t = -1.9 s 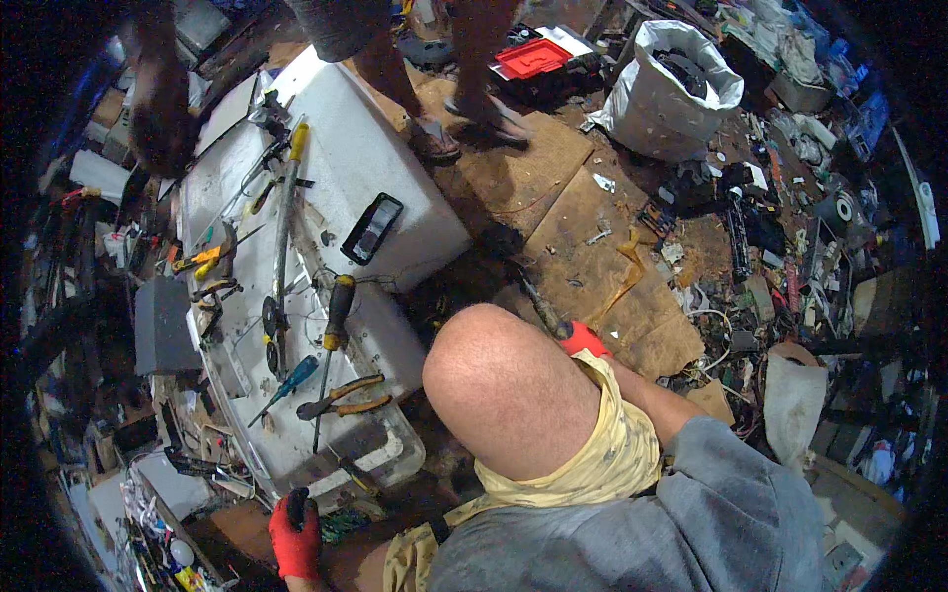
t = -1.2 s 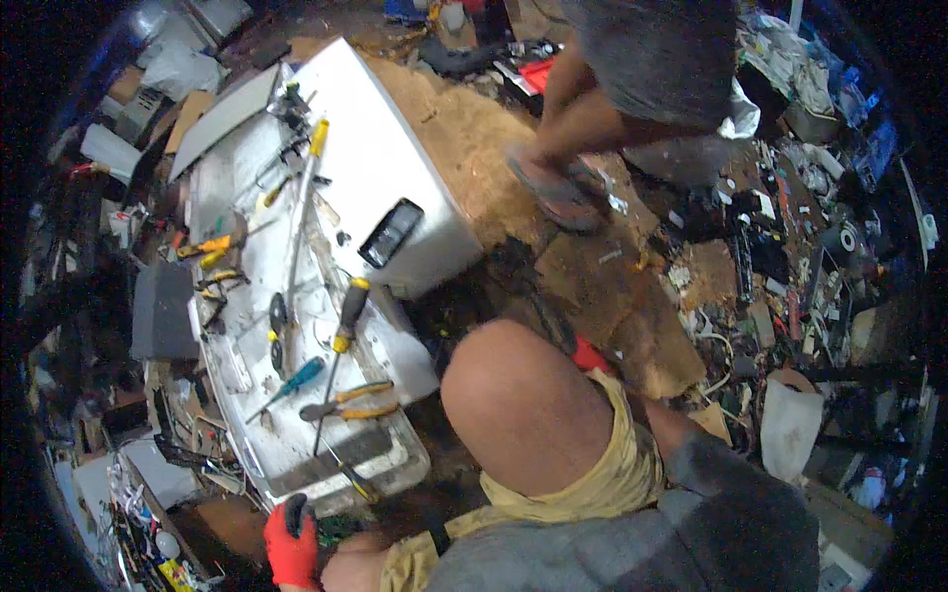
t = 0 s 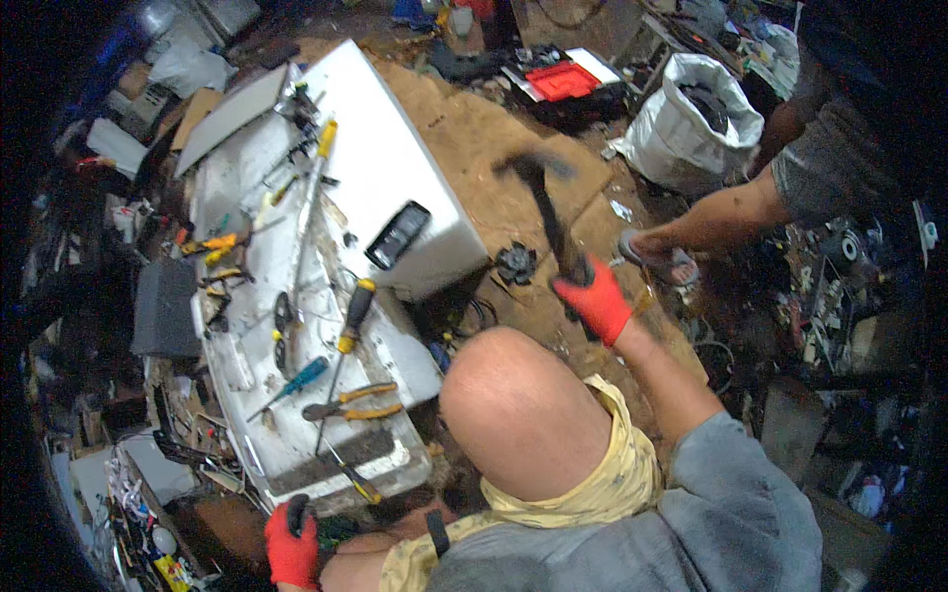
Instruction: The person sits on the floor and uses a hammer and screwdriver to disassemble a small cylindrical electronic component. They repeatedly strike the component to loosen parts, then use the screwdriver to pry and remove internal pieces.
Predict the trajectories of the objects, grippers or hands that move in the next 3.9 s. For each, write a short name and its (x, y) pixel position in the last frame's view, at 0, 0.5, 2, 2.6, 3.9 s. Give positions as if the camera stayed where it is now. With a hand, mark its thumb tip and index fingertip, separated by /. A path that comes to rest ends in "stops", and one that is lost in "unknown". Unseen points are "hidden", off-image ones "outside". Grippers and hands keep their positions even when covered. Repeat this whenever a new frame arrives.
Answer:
hammer: (552, 225) (536, 288) (577, 270) (605, 197) (634, 229)
right hand: (553, 287)/(563, 274) (540, 319)/(556, 312) (566, 299)/(587, 285) (603, 258)/(611, 252) (619, 292)/(626, 286)

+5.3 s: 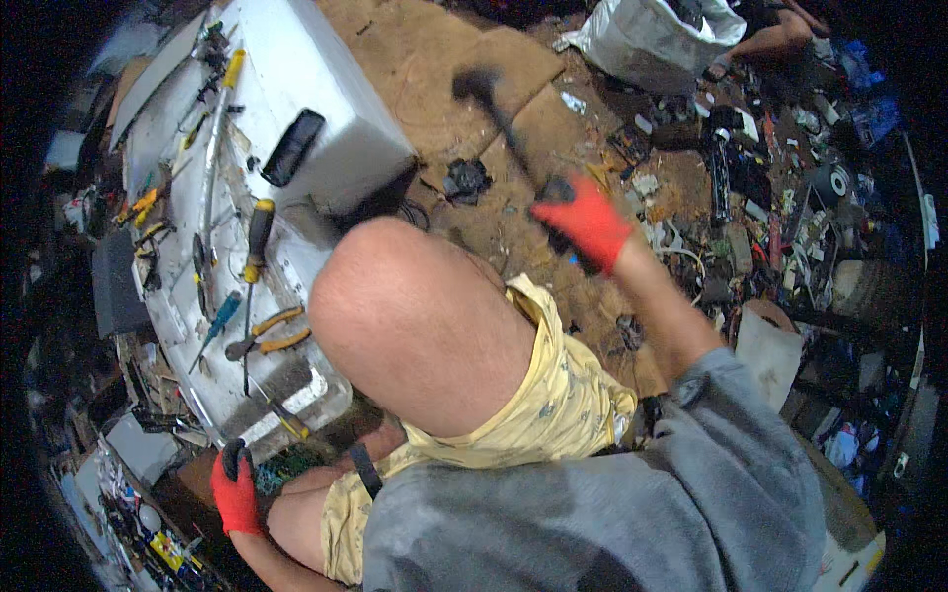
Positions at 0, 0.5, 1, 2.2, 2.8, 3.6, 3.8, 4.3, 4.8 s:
hammer: (518, 152) (520, 210) (544, 126) hidden hidden (497, 191) stops
small black fan with motor hub: (465, 181) (465, 181) (465, 181) (466, 188) (136, 483) (173, 477) (172, 476) (186, 466) (199, 469)
black plastic fan frame fragment: hidden hidden hidden hidden hidden hidden hidden (194, 413) (176, 383)
left hand: (241, 457)/(237, 443) (235, 450)/(232, 437) (238, 455)/(234, 445) (224, 457)/(218, 443) (148, 483)/(146, 373) (169, 471)/(164, 424) (162, 472)/(161, 426) (172, 447)/(180, 414) (165, 472)/(167, 414)
right hand: (532, 210)/(545, 196) (520, 254)/(538, 253) (549, 183)/(561, 173) (487, 195)/(490, 183) (185, 430)/(151, 393) (221, 434)/(164, 412) (209, 432)/(152, 381) (200, 420)/(177, 395) (180, 372)/(181, 373)

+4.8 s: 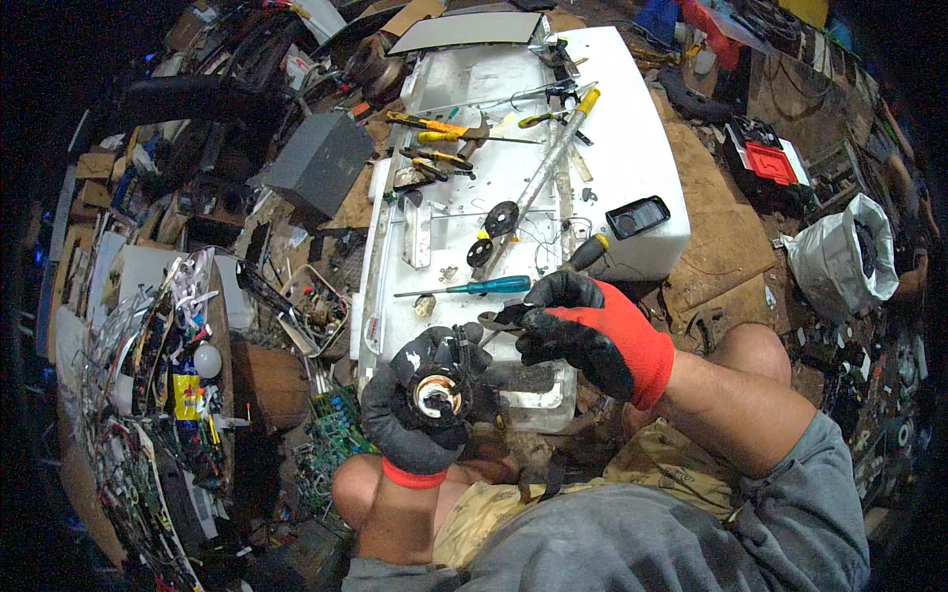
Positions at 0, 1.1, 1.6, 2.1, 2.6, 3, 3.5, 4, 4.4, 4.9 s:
small black fan with motor hub: (436, 397) (443, 370) (434, 378) (452, 371) (482, 383) (474, 390) (470, 392) (471, 396) (491, 404) (459, 407)
black plastic fan frame fragment: (512, 315) (553, 349) (889, 245) hidden hidden hidden hidden hidden hidden hidden
left hand: (373, 368)/(443, 325) (378, 357)/(422, 325) (407, 337)/(413, 375) (403, 361)/(460, 316) (413, 354)/(468, 316) (413, 365)/(458, 334) (414, 370)/(458, 338) (425, 367)/(461, 339) (474, 399)/(480, 359) (412, 372)/(456, 352)
right hand: (538, 313)/(527, 312) (555, 327)/(533, 328) (896, 245)/(899, 230) (804, 240)/(795, 223) (554, 415)/(511, 336) (528, 416)/(492, 359) (537, 392)/(498, 364) (530, 407)/(503, 377) (519, 403)/(516, 403) (544, 413)/(527, 391)

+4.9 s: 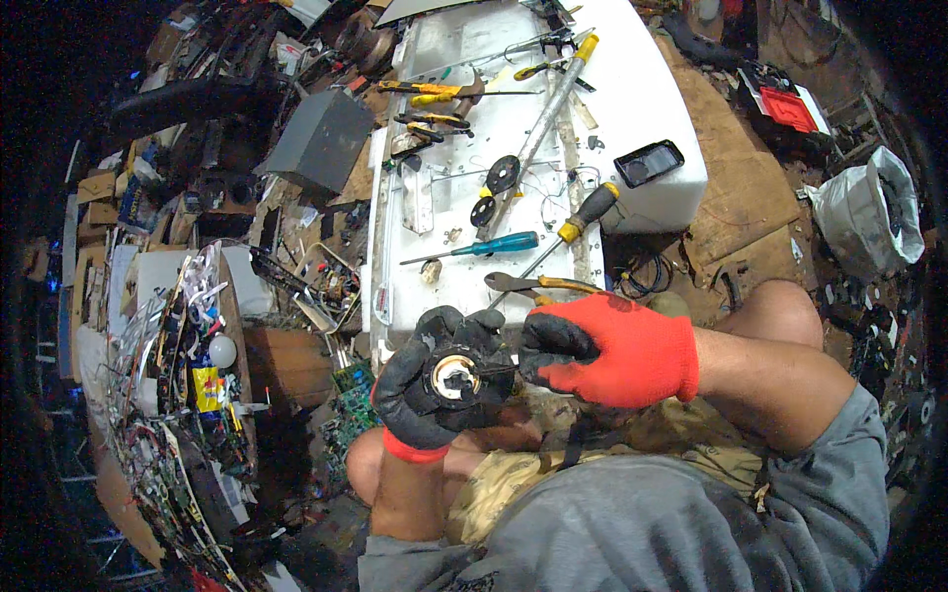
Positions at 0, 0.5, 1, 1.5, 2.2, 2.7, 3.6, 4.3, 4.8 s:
small black fan with motor hub: (455, 377) (441, 365) (434, 368) (440, 371) (474, 374) (478, 372) (352, 362) (376, 357) (329, 362)
large screwdriver with black and yellow handle: (567, 234) (567, 234) (567, 234) (567, 234) (567, 234) (567, 234) (561, 240) (542, 213) (533, 378)
left hand: (406, 343)/(452, 318) (375, 335)/(431, 306) (368, 341)/(418, 316) (374, 341)/(428, 314) (409, 327)/(477, 310) (430, 333)/(484, 303) (303, 363)/(326, 304) (323, 357)/(356, 301) (282, 362)/(290, 309)
right hand: (544, 382)/(528, 357) (551, 275)/(510, 324) (554, 279)/(507, 314) (557, 379)/(525, 318) (535, 395)/(505, 341) (539, 393)/(507, 339) (598, 240)/(564, 218) (565, 231)/(560, 200) (593, 411)/(544, 360)

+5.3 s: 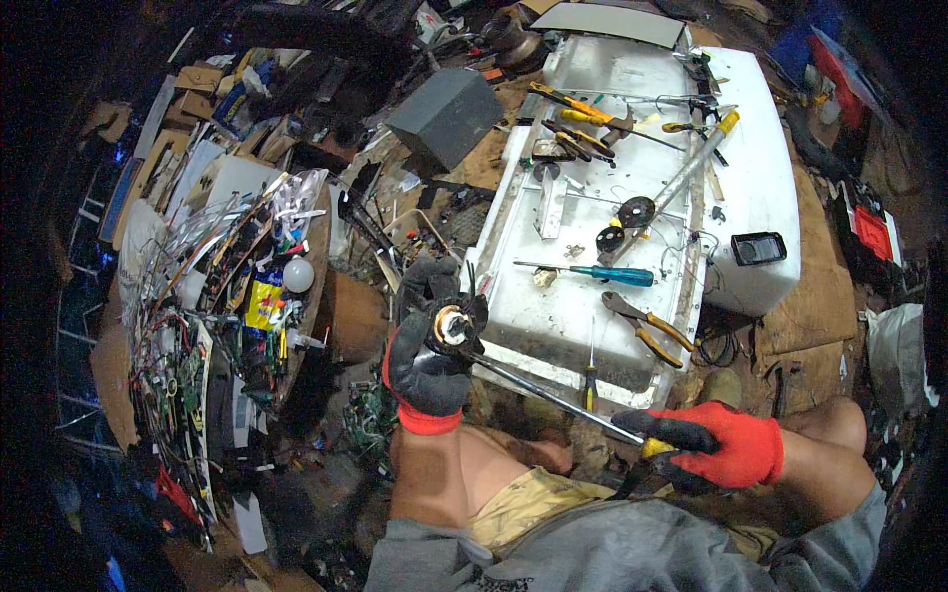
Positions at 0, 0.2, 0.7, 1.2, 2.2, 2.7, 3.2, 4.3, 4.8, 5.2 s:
small black fan with motor hub: (452, 326) (451, 332) (446, 329) (470, 340) (453, 324) (449, 332) (446, 321) (446, 320) (437, 318) (440, 328)
large screwdriver with black and yellow handle: (622, 434) (621, 435) (631, 424) (633, 425) (619, 409) (633, 407) (601, 406) (613, 420) (594, 421) (597, 415)
left hand: (409, 319)/(419, 268) (411, 325)/(422, 271) (400, 312)/(434, 268) (432, 313)/(466, 284) (411, 304)/(440, 280) (400, 313)/(439, 267) (403, 313)/(443, 285) (397, 321)/(419, 277) (396, 320)/(411, 276) (394, 334)/(405, 274)
right hand: (670, 468)/(638, 417) (672, 470)/(638, 419) (680, 464)/(650, 409) (682, 469)/(650, 418) (660, 444)/(637, 399) (687, 438)/(652, 396) (639, 458)/(624, 409) (655, 463)/(629, 415) (633, 466)/(614, 415) (652, 470)/(631, 416)

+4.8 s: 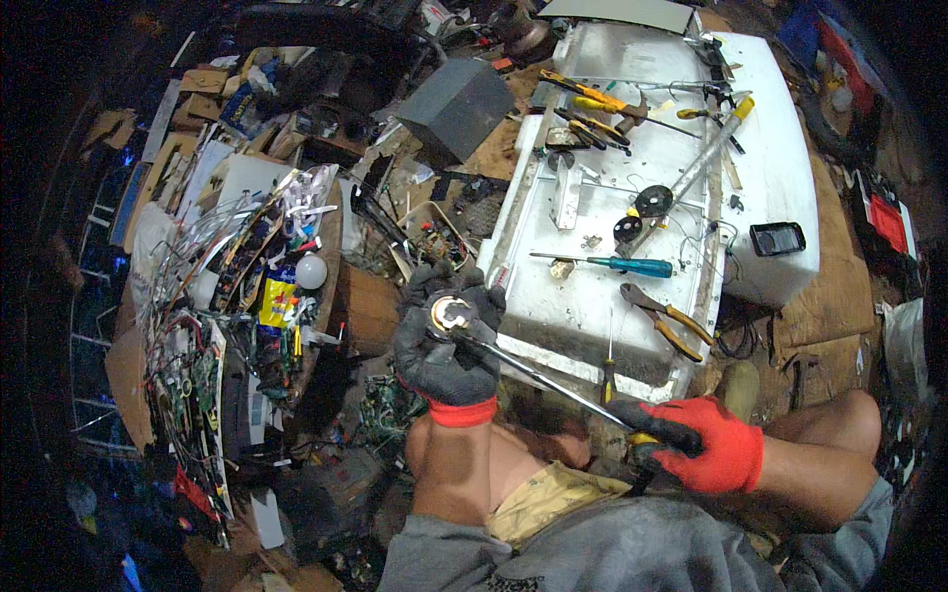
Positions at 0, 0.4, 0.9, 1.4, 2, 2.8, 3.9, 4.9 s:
small black fan with motor hub: (450, 314) (454, 324) (465, 324) (476, 316) (463, 335) (431, 324) (454, 335) (469, 314)
large screwdriver with black and yellow handle: (612, 419) (615, 413) (615, 418) (616, 418) (625, 405) (638, 393) (650, 414) (635, 424)
left hand: (409, 317)/(424, 272) (407, 332)/(417, 270) (449, 321)/(445, 271) (446, 314)/(453, 267) (456, 352)/(427, 280) (360, 345)/(421, 268) (374, 311)/(487, 272) (414, 307)/(487, 268)
right hand: (650, 464)/(632, 411) (670, 469)/(649, 413) (662, 472)/(648, 425) (652, 456)/(630, 420) (673, 449)/(649, 403) (698, 456)/(670, 396) (719, 470)/(688, 403) (682, 477)/(656, 416)

